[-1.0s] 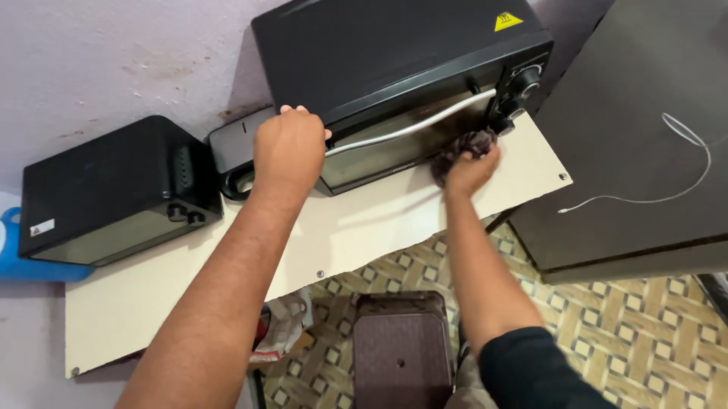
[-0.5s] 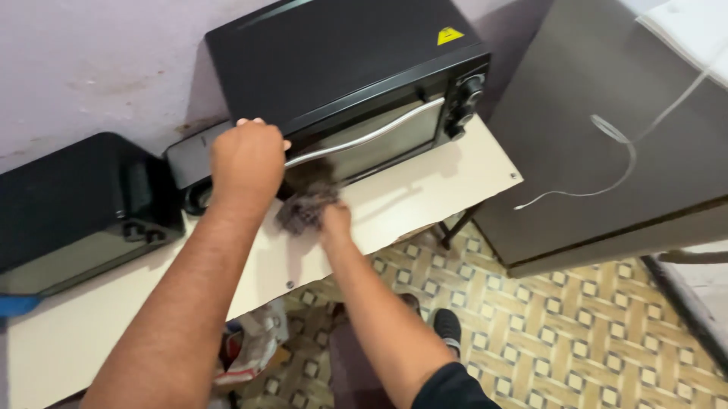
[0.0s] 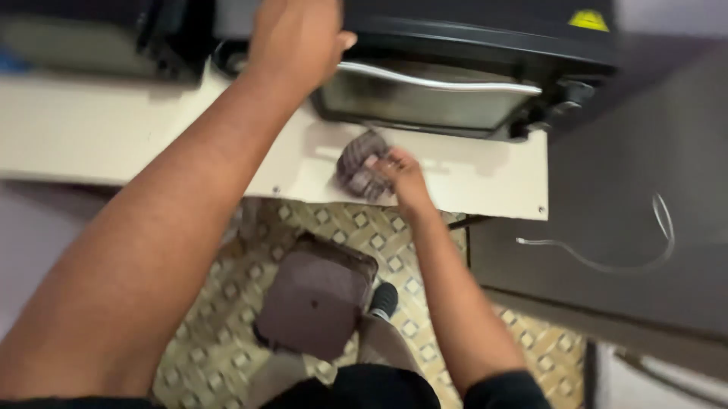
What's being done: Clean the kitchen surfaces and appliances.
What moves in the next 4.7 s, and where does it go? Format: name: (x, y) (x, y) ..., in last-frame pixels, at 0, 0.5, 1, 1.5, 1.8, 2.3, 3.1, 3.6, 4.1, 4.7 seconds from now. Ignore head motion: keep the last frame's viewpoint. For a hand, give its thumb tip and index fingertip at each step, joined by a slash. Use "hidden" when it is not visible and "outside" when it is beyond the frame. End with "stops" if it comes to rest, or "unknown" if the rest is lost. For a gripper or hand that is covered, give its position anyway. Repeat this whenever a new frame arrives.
purple checked cloth: (363, 166) (346, 385) outside (323, 392) outside outside outside outside outside outside
left hand: (350, 45)/(329, 32) outside outside outside outside outside outside outside outside outside
right hand: (381, 170)/(382, 164) (363, 339)/(360, 343) (293, 395)/(292, 387) (306, 365)/(318, 349) outside outside outside outside outside outside

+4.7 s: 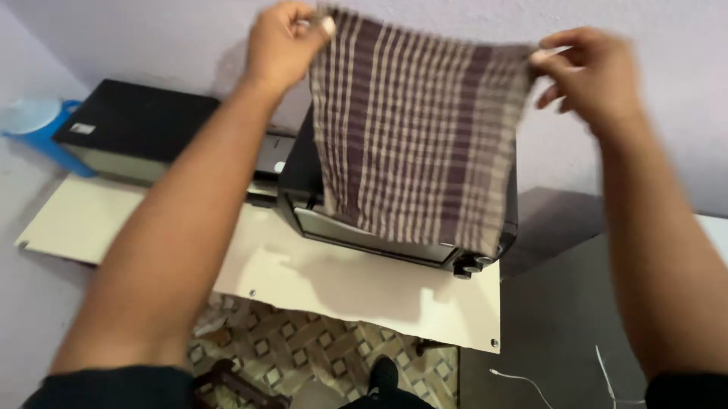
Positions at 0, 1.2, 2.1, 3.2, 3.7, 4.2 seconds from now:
purple checked cloth: (415, 136) outside hidden hidden hidden hidden
left hand: (329, 29)/(312, 16) outside outside unknown
right hand: (539, 69)/(549, 56) outside outside unknown

